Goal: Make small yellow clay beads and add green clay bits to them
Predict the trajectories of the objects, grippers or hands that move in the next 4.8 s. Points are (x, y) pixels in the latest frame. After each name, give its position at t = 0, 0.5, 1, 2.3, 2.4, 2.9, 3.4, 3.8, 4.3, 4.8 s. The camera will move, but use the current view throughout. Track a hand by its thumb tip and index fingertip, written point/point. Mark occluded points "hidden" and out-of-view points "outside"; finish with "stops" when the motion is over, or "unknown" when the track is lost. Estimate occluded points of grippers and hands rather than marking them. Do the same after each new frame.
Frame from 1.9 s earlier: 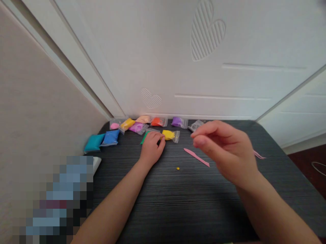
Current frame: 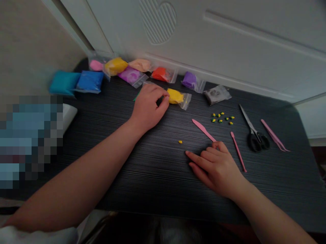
right hand: (194, 166)/(186, 154) (195, 163)/(189, 150) (202, 154)/(198, 142) (200, 159)/(194, 147) (197, 165)/(195, 148) (193, 173)/(195, 150) (191, 169)/(196, 147) (197, 172)/(200, 153) (191, 168)/(194, 147) (197, 175)/(199, 156)

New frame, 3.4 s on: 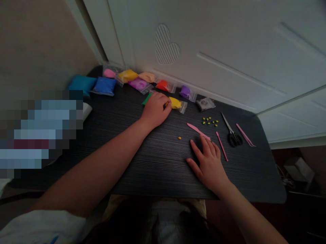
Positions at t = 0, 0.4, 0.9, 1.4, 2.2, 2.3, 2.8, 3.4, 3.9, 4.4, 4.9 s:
pink plastic clay knife: (199, 131) (199, 131) (199, 131) (199, 131) (199, 131) (199, 131) (199, 131) (199, 131) (199, 131) (196, 128) (200, 150)
right hand: (188, 159)/(191, 142) (193, 161)/(195, 146) (188, 158)/(190, 142) (193, 163)/(194, 149) (193, 165)/(195, 148) (194, 165)/(194, 147) (190, 158)/(191, 141) (186, 159)/(189, 142) (197, 152)/(199, 138) (197, 130)/(196, 131) (201, 154)/(201, 154)

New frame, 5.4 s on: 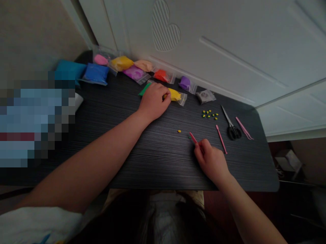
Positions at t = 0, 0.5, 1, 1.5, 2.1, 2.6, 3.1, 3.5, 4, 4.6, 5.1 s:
pink plastic clay knife: (196, 142) (195, 142) (193, 140) (201, 139) (202, 135) (203, 133) (203, 133) (204, 135) stops
left hand: (169, 95)/(169, 97) (169, 95)/(169, 97) (170, 95)/(169, 96) (170, 95)/(169, 97) (170, 95)/(170, 97) (168, 97)/(168, 98) (158, 120)/(157, 118) (158, 123)/(159, 122) (163, 127)/(162, 127) stops
right hand: (197, 147)/(199, 149) (194, 145)/(197, 149) (194, 144)/(196, 148) (202, 145)/(198, 141) (203, 140)/(201, 134) (205, 136)/(200, 130) (203, 138)/(205, 131) (202, 139)/(204, 132) (208, 141)/(202, 138) stops

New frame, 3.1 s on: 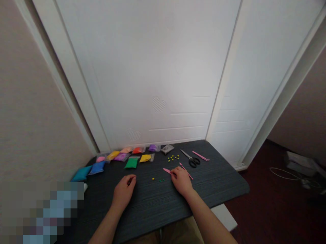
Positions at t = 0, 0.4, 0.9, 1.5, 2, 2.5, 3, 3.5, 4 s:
left hand: (137, 179)/(138, 178) (137, 181)/(139, 181) (141, 182)/(142, 183) (141, 183)/(142, 185) (141, 183)/(142, 184) (141, 183)/(142, 183) (140, 182)/(142, 182) stops

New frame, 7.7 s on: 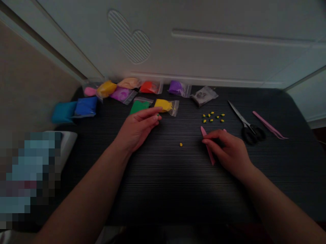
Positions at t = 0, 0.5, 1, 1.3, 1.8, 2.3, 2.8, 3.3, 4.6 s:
left hand: (160, 118)/(160, 109) (158, 115)/(159, 113) (157, 114)/(158, 116) (159, 118)/(158, 115) (163, 123)/(164, 115) (166, 127)/(161, 123) (162, 118)/(164, 120) (156, 113)/(157, 119) (151, 117)/(151, 113)
right hand: (205, 142)/(204, 140) (205, 142)/(206, 139) (200, 143)/(201, 140) (199, 143)/(199, 138) (208, 135)/(205, 132) stops

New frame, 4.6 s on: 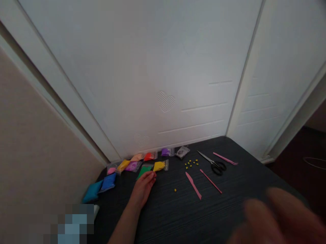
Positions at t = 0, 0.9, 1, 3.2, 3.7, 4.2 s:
left hand: (156, 174)/(155, 172) (157, 176)/(160, 175) (162, 182)/(164, 179) unknown

